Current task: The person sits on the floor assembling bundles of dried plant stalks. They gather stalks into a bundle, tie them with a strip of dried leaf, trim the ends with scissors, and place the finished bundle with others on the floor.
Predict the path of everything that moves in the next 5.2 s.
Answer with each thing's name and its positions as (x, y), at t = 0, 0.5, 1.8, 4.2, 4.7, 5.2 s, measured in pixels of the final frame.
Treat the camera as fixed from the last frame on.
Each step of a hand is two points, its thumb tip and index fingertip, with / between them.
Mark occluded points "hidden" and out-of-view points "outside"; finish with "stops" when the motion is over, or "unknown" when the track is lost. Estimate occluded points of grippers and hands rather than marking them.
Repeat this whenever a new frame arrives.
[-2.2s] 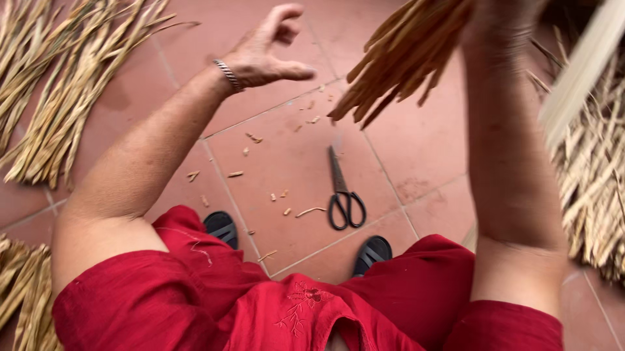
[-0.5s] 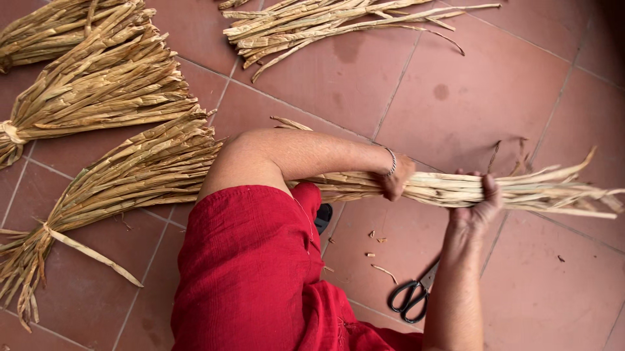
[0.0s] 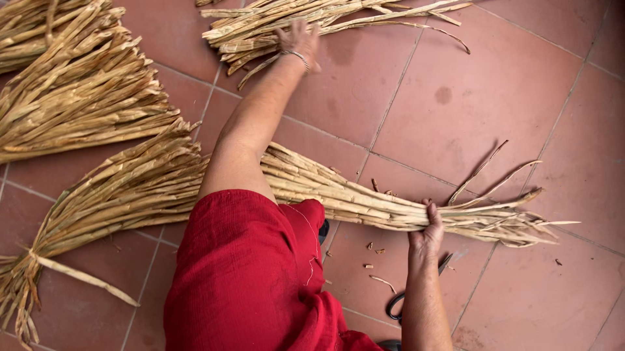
large bundle of dried stalks: (386, 210) (383, 220) (379, 214) hidden (536, 172) (575, 130)
small bunch of dried stalks: (298, 21) (301, 17) (387, 138) hidden hidden hidden
left hand: (322, 78)/(318, 16) (298, 56)/outside (323, 170)/(337, 133) unknown
right hand: (435, 200)/(432, 199) (426, 208)/(423, 204) (420, 205)/(417, 198) unknown

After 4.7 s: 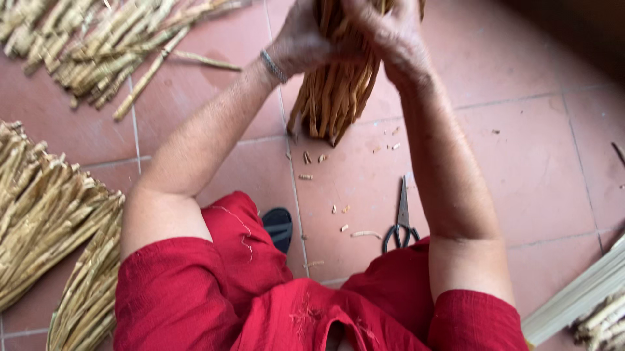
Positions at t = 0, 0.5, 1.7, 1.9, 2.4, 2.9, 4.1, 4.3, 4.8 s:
large bundle of dried stalks: (342, 44) (343, 3) (321, 19) (307, 15) (296, 52) (340, 67) (334, 56) (331, 45) (355, 67)
dried leaf tying strip: hidden hidden hidden hidden (422, 7) (506, 49) (580, 134) (549, 87) (436, 87)
left hand: (363, 61)/outside (355, 65)/outside (342, 32)/(338, 9) (327, 26)/(321, 9) (312, 48)/(300, 45) (356, 61)/(350, 34) (346, 51)/(341, 41) (345, 42)/(334, 33) (377, 62)/(375, 50)
right hand: (353, 6)/outside outside outside outside (329, 52)/(333, 55) (547, 50)/(533, 53) outside (584, 87)/(564, 83) (435, 74)/(419, 72)

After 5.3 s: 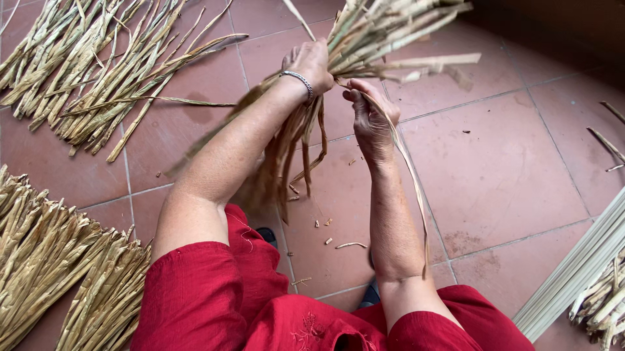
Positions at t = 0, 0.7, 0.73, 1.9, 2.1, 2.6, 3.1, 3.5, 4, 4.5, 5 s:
large bundle of dried stalks: (317, 83) (354, 112) (354, 112) (331, 91) (331, 91) (319, 74) (328, 72) (337, 71) (341, 80) (339, 82) (339, 91)
dried leaf tying strip: (376, 102) (358, 82) (358, 81) (337, 88) (334, 86) (324, 64) (329, 58) (331, 63) (342, 68) (339, 70) (340, 78)
left hand: (326, 79)/(319, 56) (363, 119)/(360, 107) (364, 114)/(360, 107) (336, 67)/(335, 71) (332, 64)/(330, 68) (320, 42)/(299, 31) (322, 48)/(310, 31) (333, 59)/(336, 51) (331, 68)/(334, 62) (330, 67)/(334, 59) (332, 86)/(331, 78)
right hand: (353, 90)/(352, 81) (355, 80)/(360, 79) (355, 79)/(360, 77) (338, 96)/(343, 82) (337, 95)/(334, 91) (330, 88)/(327, 72) (337, 69)/(338, 62) (331, 77)/(325, 64) (345, 64)/(356, 53) (336, 78)/(342, 62) (342, 80)/(346, 88)

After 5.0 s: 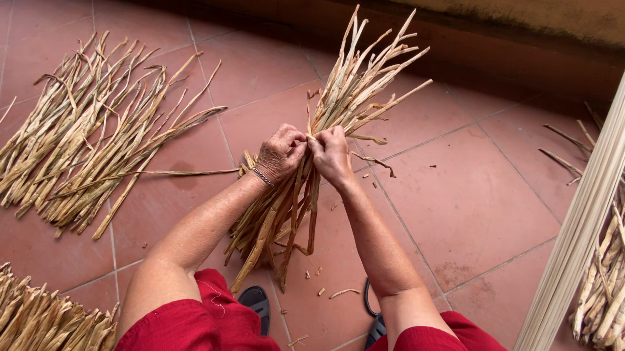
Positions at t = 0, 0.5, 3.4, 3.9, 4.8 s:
large bundle of dried stalks: (311, 148) (303, 150) (219, 131) (241, 127) (255, 132)
dried leaf tying strip: (310, 137) (306, 139) hidden (246, 107) (255, 113)
black-handled scissors: (370, 288) (370, 288) (369, 220) (298, 124) (308, 135)
left hand: (304, 145)/(302, 139) (293, 139)/(289, 145) (200, 85)/(186, 90) (236, 90)/(251, 105) (267, 111)/(267, 106)
right hand: (312, 139)/(316, 145) (312, 144)/(311, 130) (369, 233)/(382, 216) (302, 160)/(318, 118) (310, 154)/(316, 128)

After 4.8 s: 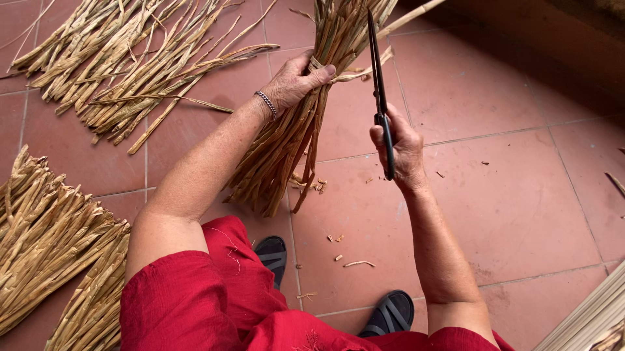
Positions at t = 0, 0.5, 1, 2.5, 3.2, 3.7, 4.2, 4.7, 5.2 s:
large bundle of dried stalks: (312, 88) (312, 87) (316, 91) (315, 92) (323, 99) (315, 94) (319, 96) stops
dried leaf tying strip: (318, 66) (318, 70) (320, 76) (323, 92) (332, 107) (320, 94) (315, 94) (315, 96) (315, 100)
black-handled scissors: (381, 107) (382, 106) (388, 100) (466, 69) (496, 78) (472, 82) (481, 74) (486, 85) (444, 77)
left hand: (334, 67)/(331, 60) (331, 77)/(330, 50) (333, 82)/(334, 60) (323, 84)/(332, 64) (333, 107)/(340, 84) (330, 96)/(332, 72) (329, 108)/(330, 80) (329, 108)/(329, 82) (330, 111)/(330, 88)
right hand: (371, 127)/(381, 100) (394, 115)/(372, 98) (383, 121)/(384, 90) (446, 90)/(469, 59) (478, 94)/(507, 57) (444, 97)/(478, 65) (454, 89)/(485, 63) (465, 99)/(476, 71) (423, 90)/(444, 73)

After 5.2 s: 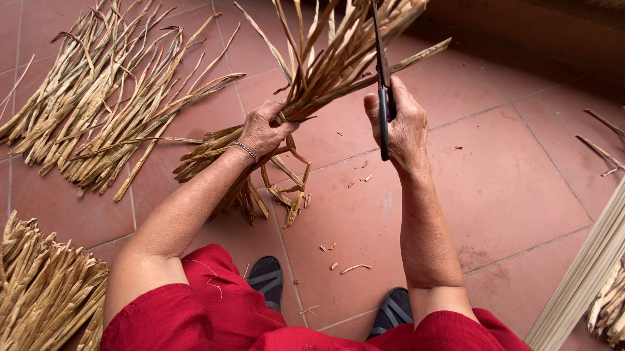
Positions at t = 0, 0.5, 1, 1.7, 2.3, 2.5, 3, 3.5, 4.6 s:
large bundle of dried stalks: (283, 117) (287, 119) (291, 129) (278, 109) (254, 101) (242, 90) (246, 103) (255, 108) (247, 115)
dried leaf tying strip: (280, 118) (284, 120) (290, 129) (282, 124) (264, 111) (249, 100) (251, 112) (261, 119) (243, 124)
black-handled scissors: (384, 78) (405, 79) (425, 61) (501, 67) (451, 75) (434, 74) (331, 102) (369, 73) (377, 84)
left hand: (296, 126)/(293, 105) (299, 129)/(296, 107) (304, 138)/(303, 118) (277, 117)/(282, 92) (276, 97)/(256, 60) (258, 73)/(252, 63) (253, 64)/(257, 78) (266, 77)/(270, 83) (248, 80)/(255, 89)
right hand: (365, 93)/(385, 74) (387, 89)/(400, 69) (404, 76)/(429, 51) (500, 73)/(481, 56) (456, 84)/(437, 65) (438, 90)/(422, 62) (326, 114)/(325, 91) (365, 89)/(356, 70) (364, 94)/(370, 80)

